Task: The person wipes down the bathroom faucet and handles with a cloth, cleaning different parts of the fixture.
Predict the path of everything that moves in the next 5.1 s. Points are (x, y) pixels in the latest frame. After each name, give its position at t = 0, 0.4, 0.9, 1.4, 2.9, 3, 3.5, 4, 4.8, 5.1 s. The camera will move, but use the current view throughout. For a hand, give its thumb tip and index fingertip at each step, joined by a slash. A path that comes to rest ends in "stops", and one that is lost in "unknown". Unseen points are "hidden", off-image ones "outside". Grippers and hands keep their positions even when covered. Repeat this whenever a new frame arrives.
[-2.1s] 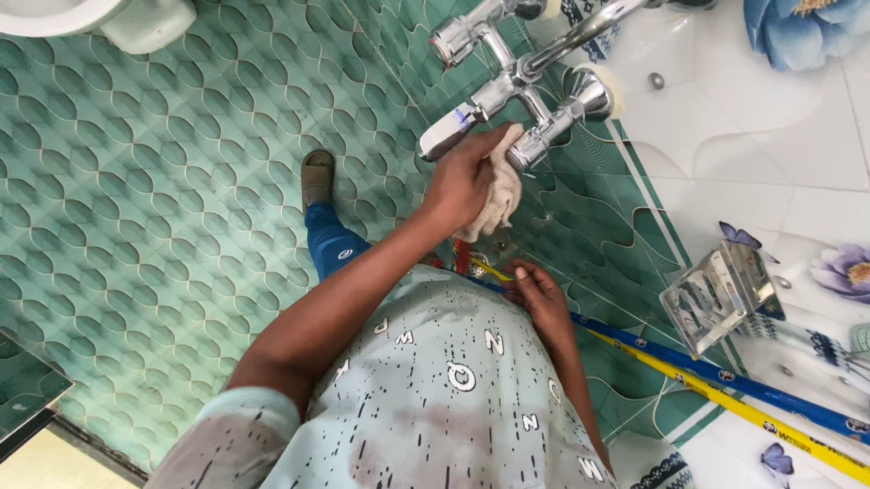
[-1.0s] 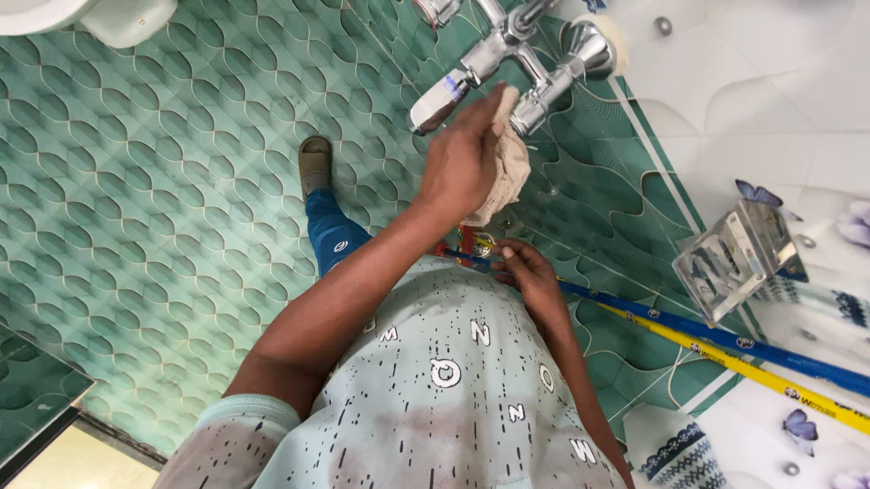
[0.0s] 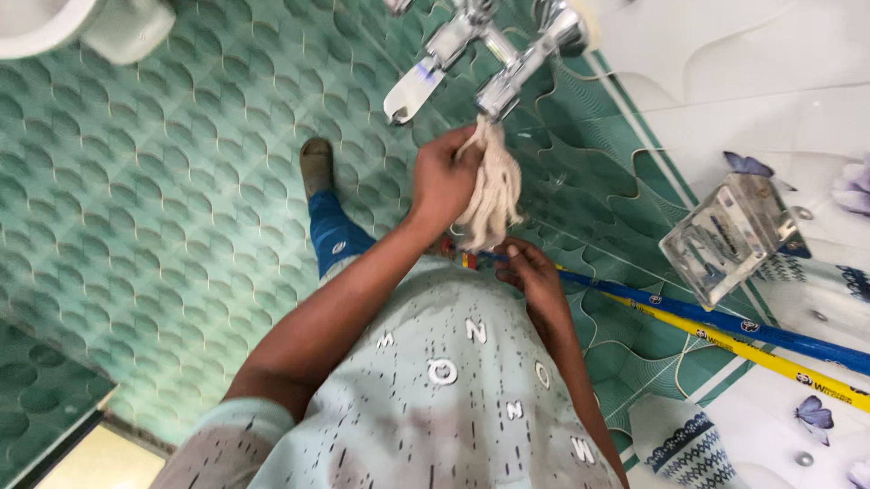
beige cleaning cloth: (492, 187) (486, 170) (482, 151) (491, 186) (589, 72) (598, 68) (576, 69) (564, 82) (528, 123) (512, 155)
left hand: (476, 142)/(480, 124) (463, 138)/(454, 126) (463, 135)/(460, 117) (478, 172)/(475, 152) (516, 141)/(515, 102) (517, 142)/(518, 100) (510, 141)/(508, 98) (508, 141)/(507, 98) (496, 143)/(495, 104) (460, 164)/(483, 103)
right hand: (513, 248)/(503, 241) (514, 249)/(503, 242) (511, 244)/(501, 236) (508, 225)/(522, 186) (561, 108)/(609, 67) (564, 104)/(615, 63) (547, 109)/(594, 66) (537, 117)/(583, 72) (530, 132)/(553, 96) (512, 157)/(532, 121)

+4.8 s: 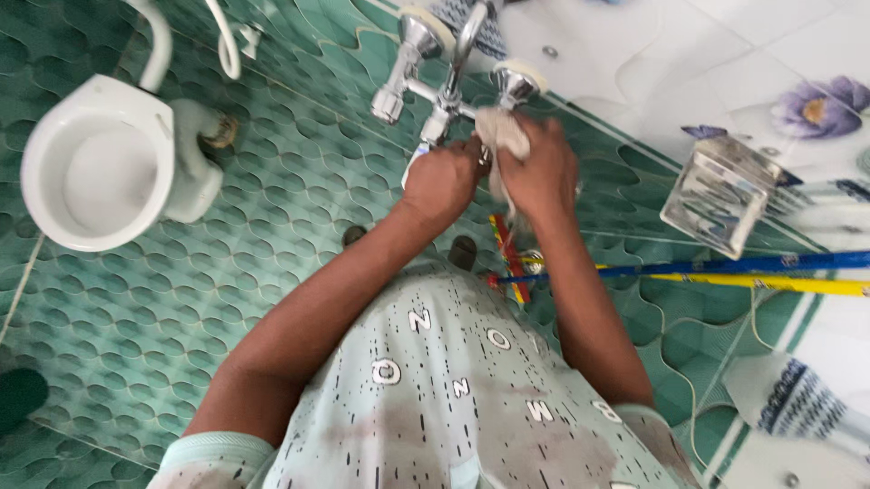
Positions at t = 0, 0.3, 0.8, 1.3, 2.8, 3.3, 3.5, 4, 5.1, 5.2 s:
beige cleaning cloth: (503, 144) (498, 173) (465, 192) (475, 202) (502, 170) (522, 131) (519, 176) (529, 145) (573, 97) (570, 108)
left hand: (484, 168)/(473, 139) (460, 194)/(461, 142) (445, 221)/(438, 176) (450, 221)/(438, 195) (510, 148)/(517, 139) (516, 135)/(525, 121) (522, 136)/(534, 114) (518, 133)/(528, 108) (520, 136)/(535, 110) (523, 140)/(537, 113)
right hand: (506, 150)/(516, 116) (498, 174)/(505, 141) (456, 212)/(465, 176) (467, 215)/(478, 186) (519, 139)/(516, 125) (538, 111)/(530, 102) (535, 145)/(529, 128) (548, 117)/(544, 104) (565, 102)/(585, 84) (569, 100)/(591, 80)

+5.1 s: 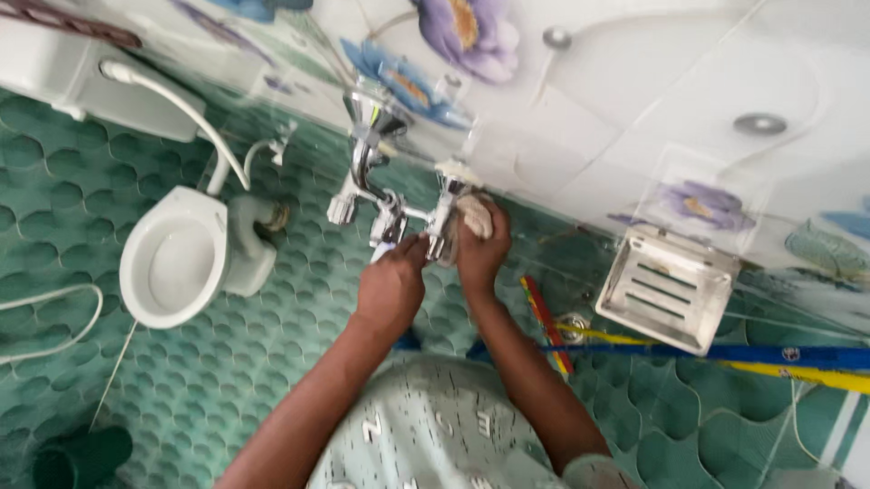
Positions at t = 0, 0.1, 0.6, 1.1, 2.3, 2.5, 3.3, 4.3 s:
beige cleaning cloth: (470, 219) (467, 229) (452, 262) (447, 279) (406, 268) (397, 274) (380, 285) (383, 319)
left hand: (414, 266)/(426, 242) (417, 269)/(427, 245) (413, 265)/(425, 243) (410, 260)/(422, 240) (410, 280)/(391, 247) (404, 287)/(384, 254) (384, 294)/(366, 270) (404, 355)/(369, 299)
right hand: (464, 223)/(479, 206) (465, 223)/(481, 205) (457, 243)/(460, 227) (451, 271)/(452, 247) (475, 305)/(477, 292) (473, 302)/(475, 292) (468, 300)/(467, 293) (412, 326)/(410, 299)

